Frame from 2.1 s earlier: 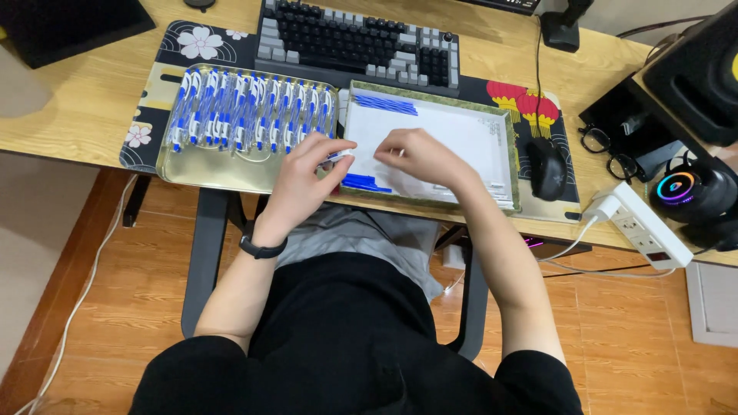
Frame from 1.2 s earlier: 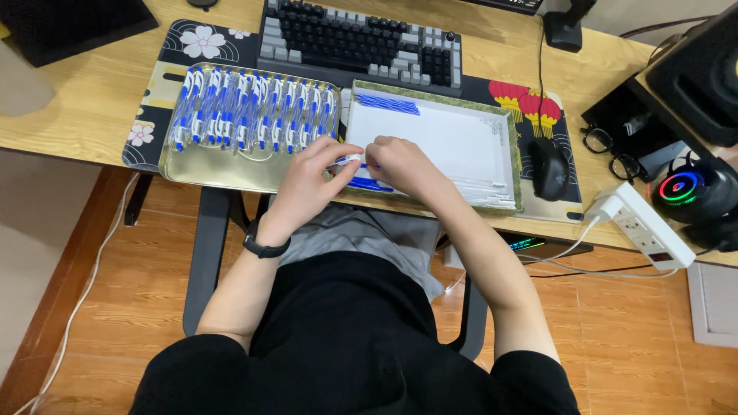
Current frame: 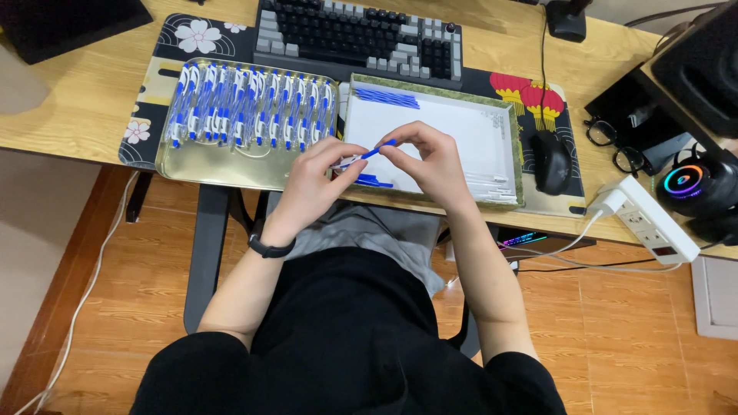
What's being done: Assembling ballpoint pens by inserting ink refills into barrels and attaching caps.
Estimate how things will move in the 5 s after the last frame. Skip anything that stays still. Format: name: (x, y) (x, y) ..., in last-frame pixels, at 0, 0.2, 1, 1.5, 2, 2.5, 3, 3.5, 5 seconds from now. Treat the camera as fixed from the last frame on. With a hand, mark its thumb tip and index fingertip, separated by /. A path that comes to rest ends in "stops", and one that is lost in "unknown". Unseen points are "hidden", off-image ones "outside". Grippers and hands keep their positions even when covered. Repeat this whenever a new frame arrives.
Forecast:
clear pen barrel with white clip: (340, 165) (338, 163) (340, 167) (351, 171) (368, 179) (375, 175) (378, 178) (376, 177) (344, 145)
blue pen plunger cap: (378, 149) (375, 151) (371, 162) (375, 170) (397, 184) (403, 178) (407, 181) (404, 181) (374, 141)
left hand: (363, 162)/(369, 153) (364, 160)/(368, 151) (364, 168)/(367, 147) (375, 182)/(374, 151) (372, 176)/(373, 170) (376, 179)/(385, 166) (380, 180)/(385, 172) (383, 180)/(387, 170) (342, 145)/(348, 141)
right hand: (382, 150)/(384, 138) (378, 154)/(382, 143) (379, 165)/(371, 160) (378, 171)/(372, 166) (405, 183)/(385, 176) (425, 174)/(384, 165) (421, 172)/(384, 167) (415, 173)/(387, 170) (446, 172)/(410, 155)

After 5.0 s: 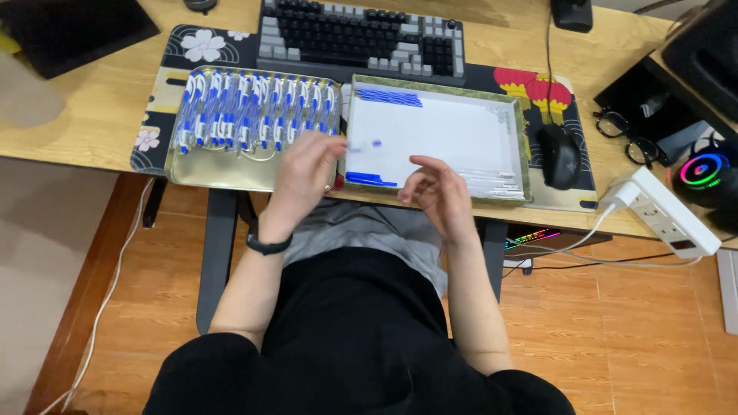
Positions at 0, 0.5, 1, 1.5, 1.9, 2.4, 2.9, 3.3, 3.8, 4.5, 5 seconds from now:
clear pen barrel with white clip: (346, 149) (278, 89) (239, 97) (232, 98) hidden hidden hidden hidden hidden hidden hidden
blue pen plunger cap: (376, 144) (284, 68) (242, 77) hidden hidden hidden hidden hidden hidden hidden hidden
clear pen barrel with white clip: hidden hidden hidden hidden hidden hidden hidden (470, 178) (470, 178) (476, 149) (356, 149)
left hand: (345, 149)/(351, 145) (276, 88)/(279, 96) (240, 90)/(239, 92) (234, 90)/(231, 98) (260, 98)/(259, 104) (283, 114)/(285, 121) (297, 122)/(298, 128) (301, 130)/(304, 134) (319, 138)/(323, 141) (341, 152)/(348, 148) (373, 163)/(372, 137)
right hand: (449, 172)/(413, 157) (487, 161)/(463, 159) (487, 160)/(470, 161) (485, 162)/(467, 162) (519, 142)/(517, 137) (545, 147)/(562, 125) (510, 147)/(505, 141) (461, 178)/(459, 169) (460, 182)/(459, 171) (465, 154)/(459, 147) (474, 118)/(470, 106)

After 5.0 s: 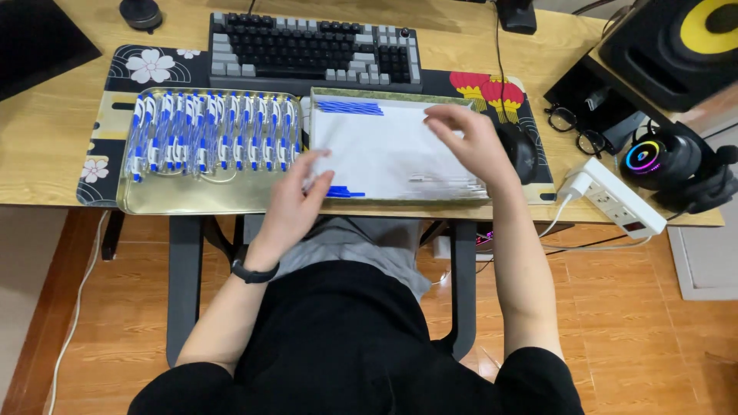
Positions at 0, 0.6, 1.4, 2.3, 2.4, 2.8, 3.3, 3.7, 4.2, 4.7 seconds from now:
clear pen barrel with white clip: (316, 165) (252, 119) (286, 136) (321, 187) (328, 188) (324, 191) (323, 187) (322, 184) (327, 184) (272, 155)
tiny metal pen spring: hidden hidden hidden (409, 140) (389, 162) (357, 185) (353, 180) hidden hidden hidden
left hand: (334, 177)/(331, 151) (269, 158)/(251, 144) (295, 165)/(293, 145) (334, 186)/(333, 177) (338, 186)/(339, 180) (336, 185)/(337, 185) (332, 179)/(333, 182) (329, 177)/(332, 177) (332, 176)/(333, 183) (286, 154)/(281, 145)
right hand: (430, 125)/(425, 114) (443, 125)/(450, 118) (439, 123)/(439, 122) (412, 143)/(406, 136) (392, 166)/(388, 162) (362, 186)/(357, 182) (357, 179)/(353, 176) (355, 177)/(351, 176) (356, 183)/(346, 169) (332, 180)/(334, 170)

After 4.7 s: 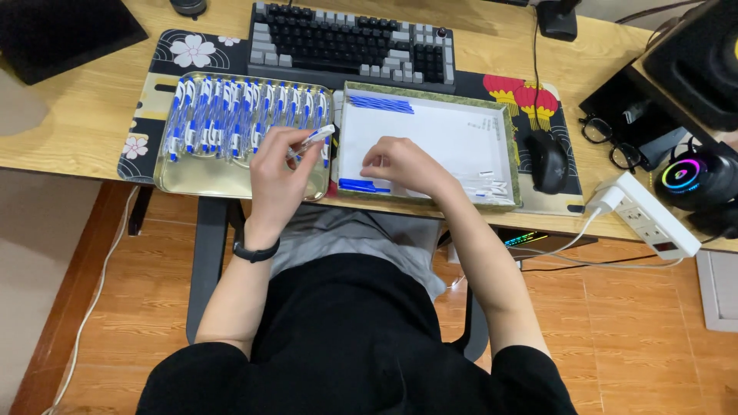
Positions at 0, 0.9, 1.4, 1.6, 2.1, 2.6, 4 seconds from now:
clear pen barrel with white clip: (306, 143) (317, 151) (315, 148) (314, 144) (336, 161) (339, 178) (342, 177)
thin blue ink refill: hidden hidden (375, 107) (379, 109) (404, 145) (399, 165) (370, 173)
left hand: (319, 143)/(315, 134) (331, 151)/(331, 145) (331, 152)/(327, 137) (326, 146)/(325, 134) (337, 165)/(359, 146) (360, 179)/(362, 173) (364, 179)/(365, 171)
right hand: (360, 173)/(362, 164) (387, 108)/(385, 105) (388, 107)/(385, 102) (392, 119)/(393, 110) (409, 145)/(401, 140) (401, 166)/(392, 161) (389, 171)/(372, 169)

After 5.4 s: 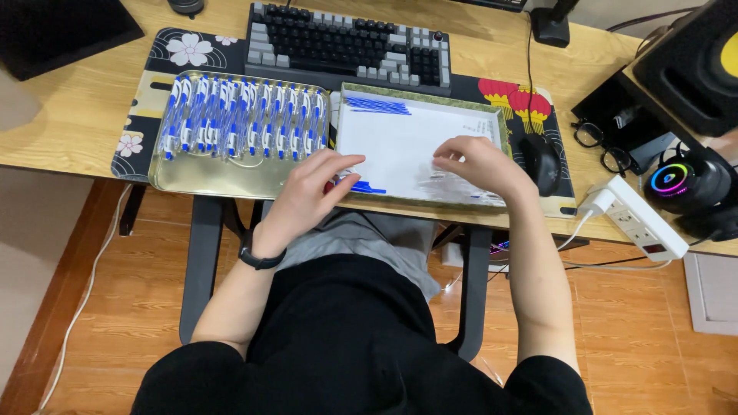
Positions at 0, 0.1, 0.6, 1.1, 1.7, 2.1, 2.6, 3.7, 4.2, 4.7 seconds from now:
blue pen plunger cap: hidden hidden hidden hidden hidden (360, 184) (365, 161) (366, 168) (369, 160) (369, 167)
left hand: (356, 178)/(365, 161) (356, 175)/(364, 159) (347, 168)/(357, 155) (344, 168)/(354, 155) (349, 169)/(359, 157) (347, 169)/(356, 158) (347, 171)/(356, 162) (353, 171)/(354, 167) stops
right hand: (436, 164)/(434, 158) (445, 172)/(443, 168) (441, 164)/(441, 161) (413, 131)/(412, 121) (400, 152)/(398, 150) (353, 181)/(353, 176) (368, 164)/(359, 154) (363, 175)/(357, 166) (368, 165)/(365, 154) (367, 170)/(358, 166)

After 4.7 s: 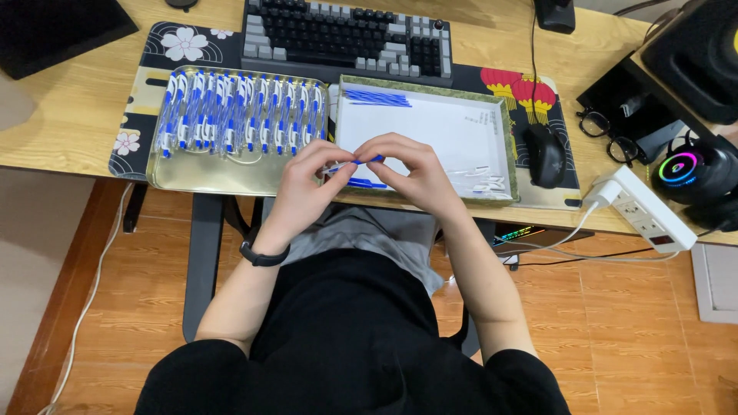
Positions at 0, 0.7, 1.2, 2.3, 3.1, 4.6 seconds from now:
clear pen barrel with white clip: (330, 168) (332, 169) (360, 173) (366, 184) (370, 181) (192, 91)
blue pen plunger cap: (368, 160) (362, 163) (394, 172) (397, 185) (409, 181) (202, 63)
left hand: (355, 165)/(356, 159) (357, 168)/(359, 158) (358, 174)/(368, 167) (369, 183)/(378, 179) (369, 182)/(381, 176) (199, 93)/(190, 78)
right hand: (366, 163)/(357, 160) (367, 166)/(370, 160) (396, 175)/(398, 171) (410, 178)/(394, 177) (426, 170)/(390, 168) (486, 155)/(466, 150)

